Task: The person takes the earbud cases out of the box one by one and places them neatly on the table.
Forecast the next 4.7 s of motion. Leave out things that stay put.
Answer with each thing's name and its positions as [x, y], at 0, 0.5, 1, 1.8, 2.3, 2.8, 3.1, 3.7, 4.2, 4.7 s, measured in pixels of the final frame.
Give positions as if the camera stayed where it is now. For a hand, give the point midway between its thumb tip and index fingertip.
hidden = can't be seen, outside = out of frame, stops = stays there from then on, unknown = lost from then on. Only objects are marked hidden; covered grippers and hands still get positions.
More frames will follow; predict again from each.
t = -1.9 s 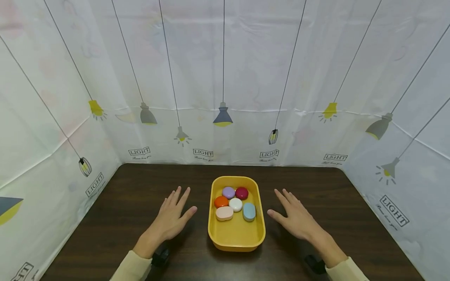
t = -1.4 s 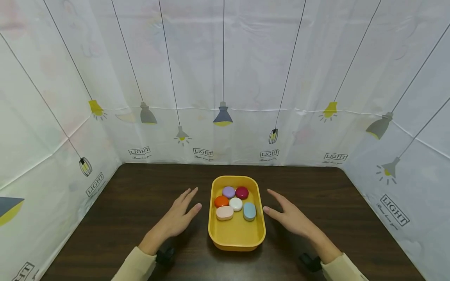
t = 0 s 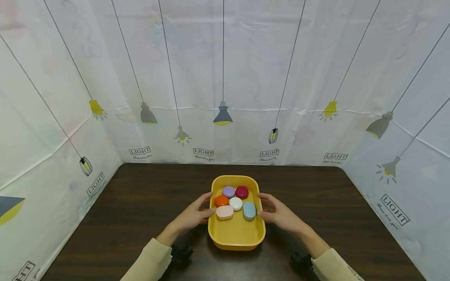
yellow plastic box: [236, 212] [234, 212] [230, 212] [224, 212] [218, 211] [213, 211] [209, 211] [205, 211] [201, 211] [196, 211]
left hand: [221, 199] [218, 199] [214, 199] [208, 199] [204, 199] [199, 198] [196, 198] [192, 198] [188, 198] [184, 198]
right hand: [262, 202] [260, 202] [255, 202] [249, 202] [244, 201] [240, 201] [237, 201] [232, 201] [228, 200] [224, 201]

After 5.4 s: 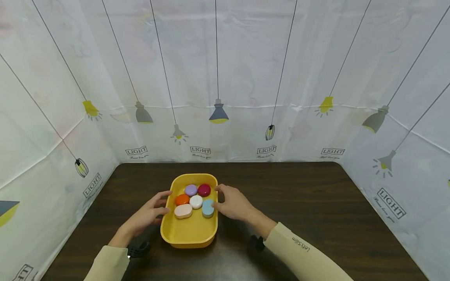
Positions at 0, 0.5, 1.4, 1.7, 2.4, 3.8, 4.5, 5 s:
pale pink earbud case: [183, 211] [183, 211] [183, 211] [183, 211] [181, 212] [186, 217] [189, 207] [194, 196]
right hand: [218, 196] [211, 193] [190, 200] [187, 206] [186, 219] [190, 218] [193, 209] [198, 197]

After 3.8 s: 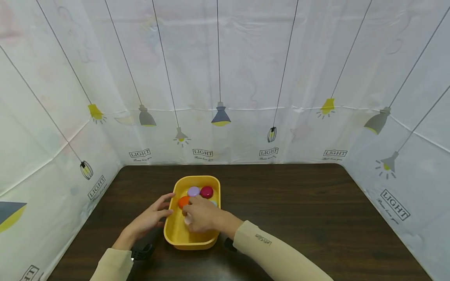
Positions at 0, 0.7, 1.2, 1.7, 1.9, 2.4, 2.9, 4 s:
pale pink earbud case: [189, 219] [192, 208] [197, 198] [205, 190] [208, 187] [218, 182] [226, 180] [231, 191]
right hand: [193, 220] [196, 210] [200, 199] [209, 191] [212, 188] [222, 181] [230, 179] [237, 191]

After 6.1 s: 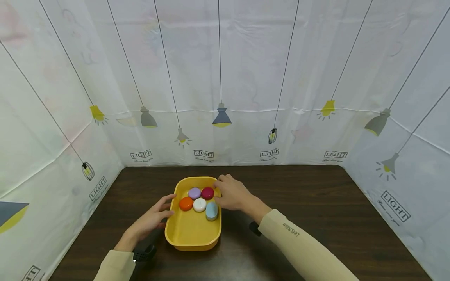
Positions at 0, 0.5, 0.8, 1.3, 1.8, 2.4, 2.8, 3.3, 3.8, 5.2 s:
light blue earbud case: [212, 211] [212, 211] [212, 211] hidden hidden [199, 217] [197, 219] [194, 221] [193, 221] [195, 207]
right hand: [220, 192] [214, 201] [211, 206] [212, 211] [211, 213] [202, 216] [200, 219] [198, 220] [198, 221] [199, 208]

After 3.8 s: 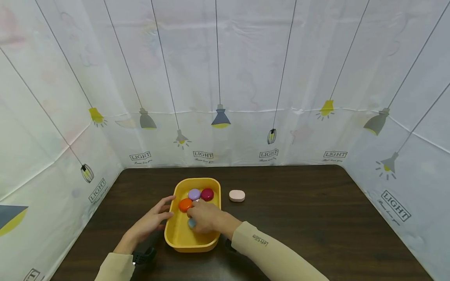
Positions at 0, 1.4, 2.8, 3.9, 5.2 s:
light blue earbud case: [193, 222] [194, 208] [216, 185] [239, 183] [251, 194]
right hand: [198, 222] [199, 210] [220, 186] [242, 183] [254, 194]

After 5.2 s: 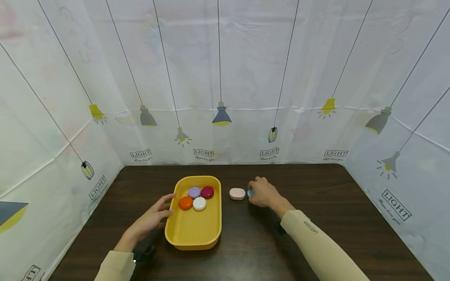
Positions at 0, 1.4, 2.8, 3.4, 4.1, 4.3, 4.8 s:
right hand: [255, 192] [241, 185] [213, 193] [204, 199] [202, 208] [201, 209] [200, 213]

